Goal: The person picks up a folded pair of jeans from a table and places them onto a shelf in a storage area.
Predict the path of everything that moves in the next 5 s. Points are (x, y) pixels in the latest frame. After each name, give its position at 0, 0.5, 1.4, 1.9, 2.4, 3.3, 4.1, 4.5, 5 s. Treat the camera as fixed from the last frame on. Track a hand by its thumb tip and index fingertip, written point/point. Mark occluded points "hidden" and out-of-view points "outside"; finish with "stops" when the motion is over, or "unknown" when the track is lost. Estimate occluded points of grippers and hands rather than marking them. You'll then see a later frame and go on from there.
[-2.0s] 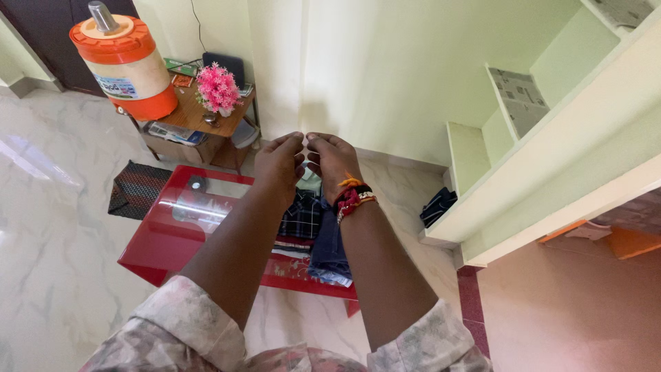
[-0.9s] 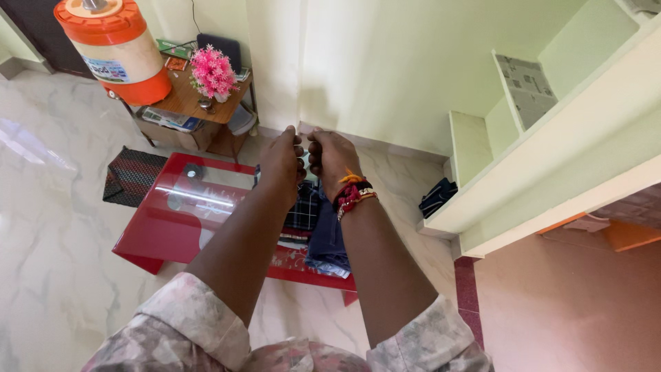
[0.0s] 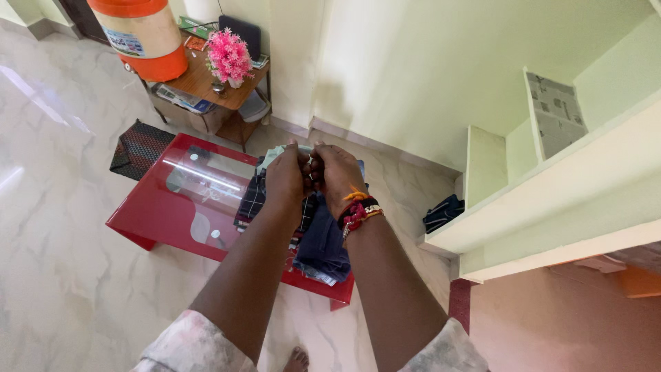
left hand: (293, 142)/(305, 160) (286, 144)/(296, 162) (338, 155)/(344, 171) (382, 160)/(386, 179) (396, 145)/(399, 168) (403, 140)/(407, 160) (463, 147)/(468, 161) (475, 139)/(478, 146) (479, 101)/(480, 113)
right hand: (318, 141)/(313, 155) (309, 146)/(305, 159) (362, 154)/(363, 171) (410, 160)/(408, 174) (425, 151)/(419, 159) (432, 146)/(424, 152) (487, 142)/(480, 152) (494, 137)/(487, 143) (497, 103)/(491, 110)

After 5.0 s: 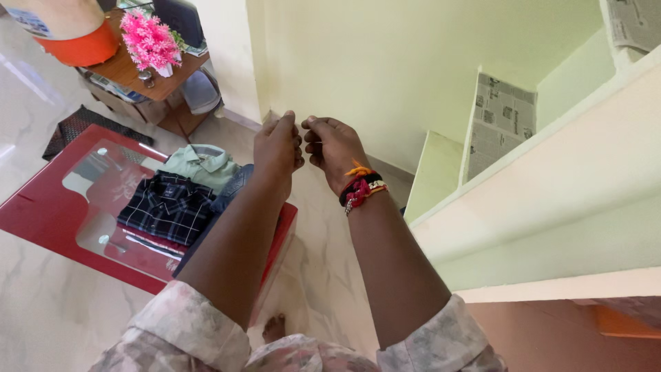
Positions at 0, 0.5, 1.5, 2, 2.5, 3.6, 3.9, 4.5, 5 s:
left hand: (291, 114)/(294, 131) (297, 81)/(301, 98) (373, 30)/(376, 45) outside/(391, 6) outside outside outside outside outside
right hand: (312, 119)/(305, 127) (318, 88)/(312, 98) (398, 28)/(392, 36) outside/(402, 2) outside outside outside outside outside

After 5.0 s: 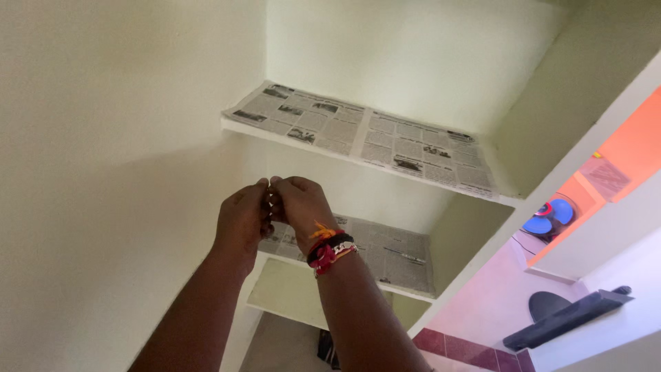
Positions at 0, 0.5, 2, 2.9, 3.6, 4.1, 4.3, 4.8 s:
left hand: (263, 182)/(271, 196) (277, 168)/(284, 184) (332, 149)/(332, 171) (361, 150)/(362, 169) (365, 155)/(364, 176) (356, 164)/(355, 185) (346, 172)/(346, 193) (329, 194)/(329, 212)
right hand: (276, 178)/(268, 191) (288, 164)/(281, 178) (342, 144)/(333, 160) (368, 149)/(359, 162) (373, 155)/(365, 167) (363, 163)/(356, 177) (356, 172)/(349, 186) (344, 189)/(336, 201)

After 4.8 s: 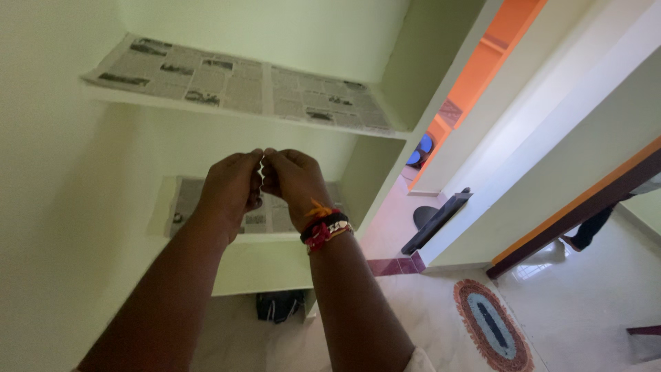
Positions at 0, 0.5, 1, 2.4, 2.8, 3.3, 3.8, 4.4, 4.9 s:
left hand: (256, 155)/(260, 173) (257, 196)/(261, 212) (285, 228)/(288, 243) (373, 261)/(368, 275) (355, 247)/(353, 259) (349, 240)/(347, 253) (361, 246)/(358, 260) (384, 260)/(378, 273) (408, 271)/(399, 283)
right hand: (270, 149)/(263, 162) (273, 186)/(267, 197) (303, 218)/(297, 227) (379, 259)/(370, 272) (363, 249)/(355, 260) (356, 240)/(349, 253) (367, 245)/(361, 257) (392, 257)/(384, 266) (417, 271)/(408, 279)

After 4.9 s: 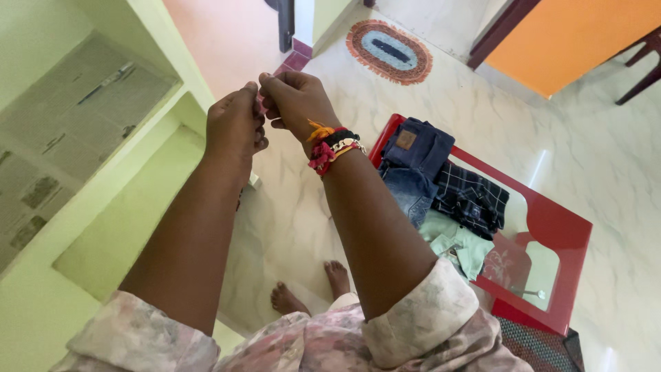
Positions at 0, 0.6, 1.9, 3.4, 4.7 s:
left hand: (252, 84)/(254, 111) (360, 78)/(359, 95) (574, 134)/(568, 149) (568, 132)/(568, 151) (439, 163)/(436, 177)
right hand: (262, 75)/(264, 94) (370, 81)/(365, 92) (579, 140)/(564, 147) (578, 159)/(568, 160) (455, 193)/(456, 193)

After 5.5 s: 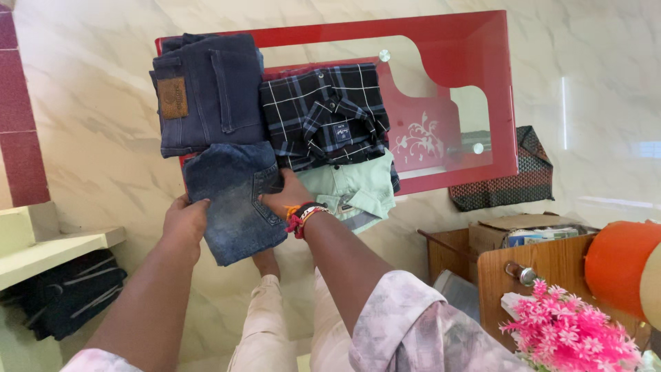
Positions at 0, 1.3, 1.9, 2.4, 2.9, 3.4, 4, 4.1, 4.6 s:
folded faded blue jeans: (236, 202) (259, 188) (328, 181) (303, 165) (149, 187) (79, 189) (65, 208) (56, 222) (13, 303)
left hand: (208, 201)/(199, 194) (205, 166)/(227, 167) (282, 163)/(266, 139) (239, 141)/(239, 132) (72, 168)/(114, 148) (14, 181)/(63, 171) outside/(43, 203) outside/(37, 213) outside/(13, 292)
right hand: (261, 198)/(280, 172) (288, 177)/(289, 159) (372, 167)/(372, 136) (340, 181)/(366, 141) (202, 197)/(282, 137) (134, 192)/(232, 127) (100, 195)/(200, 110) (103, 196)/(195, 116) (21, 282)/(119, 176)

